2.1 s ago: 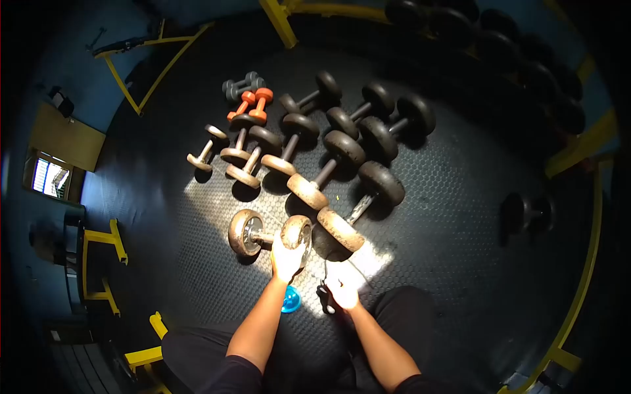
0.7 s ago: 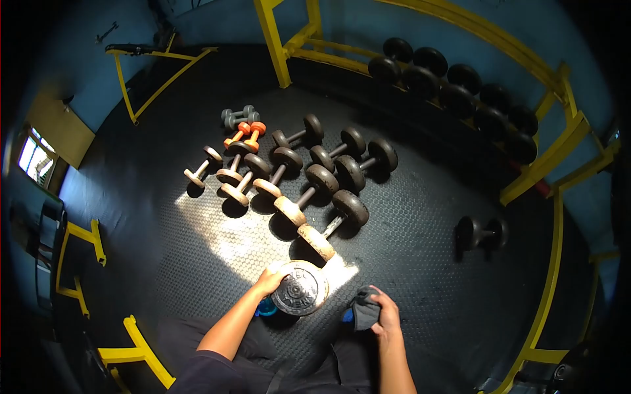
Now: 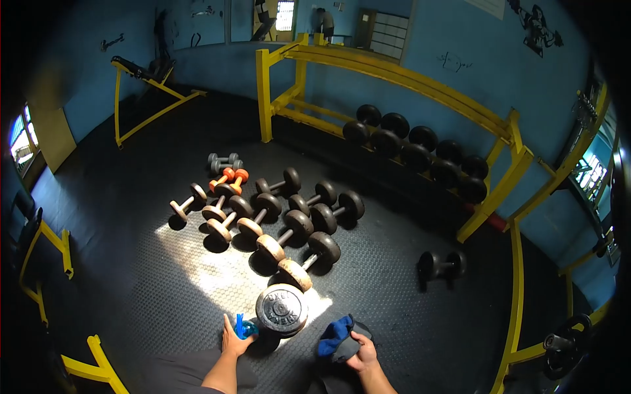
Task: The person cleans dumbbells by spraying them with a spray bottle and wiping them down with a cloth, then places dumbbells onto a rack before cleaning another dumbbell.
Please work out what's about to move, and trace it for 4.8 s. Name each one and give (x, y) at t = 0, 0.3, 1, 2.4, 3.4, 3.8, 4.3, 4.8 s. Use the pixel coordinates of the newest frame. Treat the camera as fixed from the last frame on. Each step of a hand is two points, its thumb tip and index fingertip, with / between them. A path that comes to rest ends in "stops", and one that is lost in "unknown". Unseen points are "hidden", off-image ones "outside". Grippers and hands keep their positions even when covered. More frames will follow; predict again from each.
blue spray bottle: (246, 328) (250, 329) (253, 343) (240, 324) stops
blue and grey cloth: (341, 338) (342, 327) (338, 330) (287, 317) (288, 292) (274, 295) (301, 315) (290, 318)
left hand: (257, 341)/(224, 315) (255, 334)/(235, 317) (257, 336)/(251, 323) (238, 331)/(234, 307) (237, 270)/(242, 267) (226, 267)/(235, 265) (226, 267)/(236, 268) (233, 268)/(242, 268)
right hand: (353, 334)/(339, 330) (358, 333)/(342, 329) (352, 330)/(341, 325) (269, 347)/(279, 317) (273, 296)/(290, 284) (248, 321)/(256, 311) (296, 310)/(302, 303) (273, 331)/(283, 316)

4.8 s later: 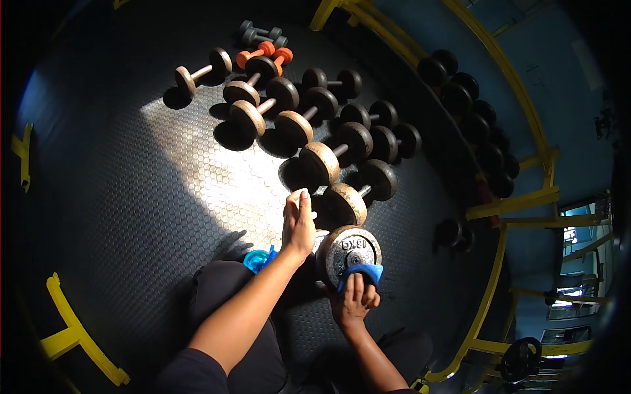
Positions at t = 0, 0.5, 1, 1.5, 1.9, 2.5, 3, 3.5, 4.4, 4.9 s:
large dark metal dumbbell: (343, 256) (340, 257) (365, 264) (382, 274) (386, 274) (375, 271) (385, 274) (381, 273) (372, 271) (365, 263)
blue and grey cloth: (361, 276) (366, 259) (387, 283) (399, 294) (412, 294) (348, 242) (376, 251) (365, 281) (372, 241) (346, 279)
left hand: (302, 194)/(304, 193) (342, 234)/(337, 240) (387, 262)/(368, 259) (361, 277)/(356, 256) (361, 281)/(354, 263) (351, 279)/(360, 262) (356, 275)/(359, 269) (370, 259)/(366, 258) (372, 245)/(366, 242) (366, 232)/(361, 237)
right hand: (327, 287)/(357, 274) (321, 257)/(334, 235) (354, 300)/(376, 280) (398, 287)/(417, 287) (419, 297)/(416, 292) (356, 233)/(355, 233) (368, 261)/(385, 252) (362, 284)/(357, 283) (378, 233)/(366, 240) (349, 273)/(348, 264)

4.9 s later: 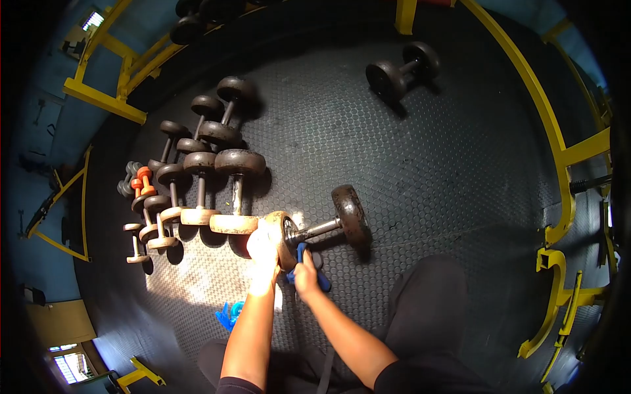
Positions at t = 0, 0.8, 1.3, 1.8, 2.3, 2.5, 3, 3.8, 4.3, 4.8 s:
large dark metal dumbbell: (315, 231) (288, 240) (301, 232) (300, 233) (320, 224) (308, 230) (308, 226) (313, 230) (314, 231) (317, 224)
blue and grey cloth: (309, 266) (298, 234) (332, 207) (321, 197) (350, 227) (347, 229) (288, 232) (299, 234) (312, 266) (314, 264)
left hand: (262, 225)/(271, 229) (259, 218)/(265, 223) (255, 222)/(262, 227) (255, 219)/(261, 225) (259, 218)/(263, 224) (258, 218)/(263, 223) (261, 222)/(264, 225) (262, 225)/(263, 226) (272, 227)/(262, 228) (241, 343)/(223, 307)
right hand: (299, 263)/(303, 248) (289, 260)/(302, 210) (329, 219)/(333, 206) (332, 227)/(334, 214) (348, 247)/(349, 239) (346, 259)/(348, 248) (295, 258)/(298, 238) (309, 239)/(314, 230) (329, 288)/(329, 272) (306, 245)/(309, 230)

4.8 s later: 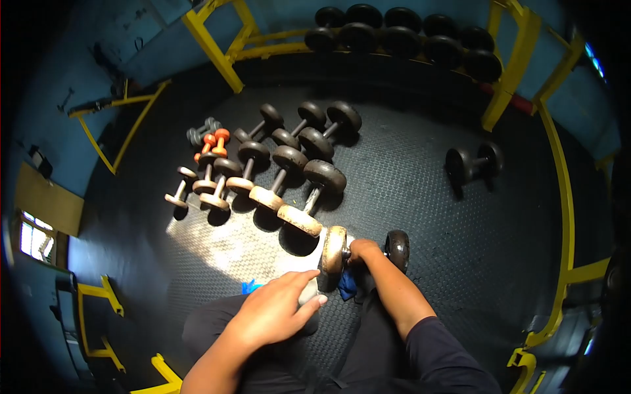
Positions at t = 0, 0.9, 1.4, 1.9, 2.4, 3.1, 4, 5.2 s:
large dark metal dumbbell: (365, 252) (362, 253) (354, 228) (313, 35) outside (286, 6) (297, 31) (296, 33)
left hand: (321, 304)/(313, 274) (349, 251)/(346, 240) (309, 250)/(311, 245) (231, 13)/(213, 52) outside (268, 1)/(252, 23) (286, 29)/(273, 46) (262, 23)/(260, 27)
right hand: (350, 264)/(355, 254) (351, 261)/(356, 262) (350, 257)/(358, 258) (308, 122)/(315, 132) (305, 5)/(310, 9) (292, 9)/(294, 15) (302, 34)/(303, 37) (287, 22)/(285, 24)

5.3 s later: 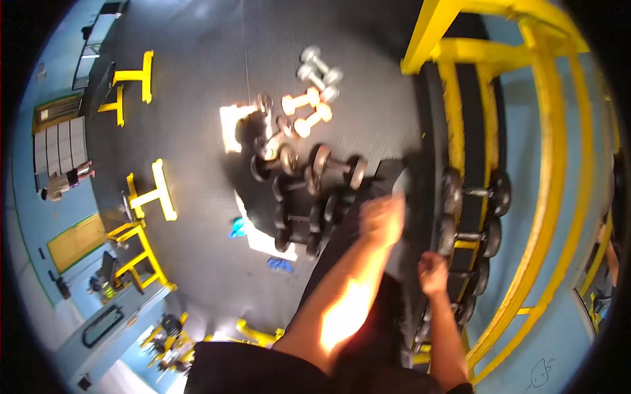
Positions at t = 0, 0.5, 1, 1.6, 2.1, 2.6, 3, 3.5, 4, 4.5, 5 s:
large dark metal dumbbell: (298, 241) (298, 241) (298, 241) (298, 241) (298, 241) (297, 242) (290, 248) (247, 247) (254, 249) stops
left hand: (394, 209)/(395, 193) (259, 315)/(243, 300) (209, 313)/(199, 301) (188, 287)/(187, 275) (221, 277)/(221, 266) (243, 270)/(244, 264) (233, 277)/(234, 270) (230, 278)/(232, 271) (217, 269)/(221, 264) (212, 277)/(214, 270) (215, 254)/(217, 243)
right hand: (422, 265)/(426, 257) (395, 343)/(397, 340) (339, 349)/(338, 351) (262, 352)/(264, 351) (264, 301)/(270, 302) (277, 241)/(286, 240) (277, 255)/(288, 248) (250, 254)/(252, 244) (257, 252)/(265, 243) (252, 295)/(254, 292) (261, 289)/(265, 286)

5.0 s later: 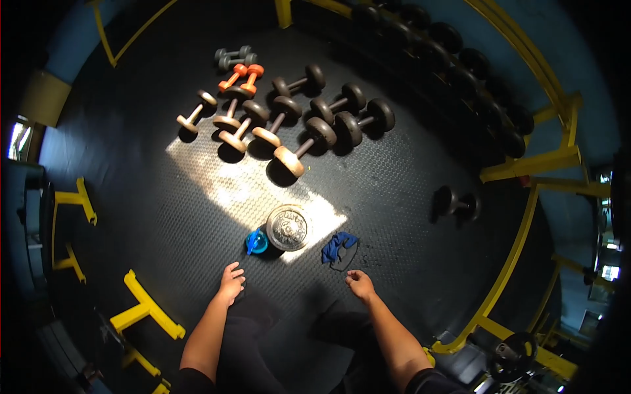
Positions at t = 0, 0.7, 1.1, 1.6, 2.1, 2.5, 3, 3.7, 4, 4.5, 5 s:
blue spray bottle: (256, 241) (263, 250) (264, 286) (278, 286) (275, 273) (270, 270) (265, 276) (265, 276) (265, 276) (265, 276) hidden
blue and grey cloth: (338, 247) (323, 243) (327, 237) (329, 240) (331, 226) (326, 239) (305, 245) (296, 240) (294, 229) (273, 229) (273, 213)
left hand: (244, 279)/(237, 265) (260, 244)/(253, 237) (273, 275)/(272, 265) (285, 273)/(281, 267) (282, 268)/(267, 250) (275, 274)/(264, 254) (260, 274)/(251, 252) (230, 280)/(210, 257) (223, 283)/(204, 261) (228, 277)/(212, 254) (231, 280)/(217, 258)
right hand: (346, 279)/(348, 273) (326, 241)/(333, 237) (331, 234)/(330, 227) (334, 237)/(331, 233) (335, 233)/(330, 230) (331, 230)/(327, 226) (292, 263)/(288, 246) (293, 240)/(303, 220) (277, 204)/(292, 203) (277, 259)/(276, 249) (263, 238)/(271, 228)

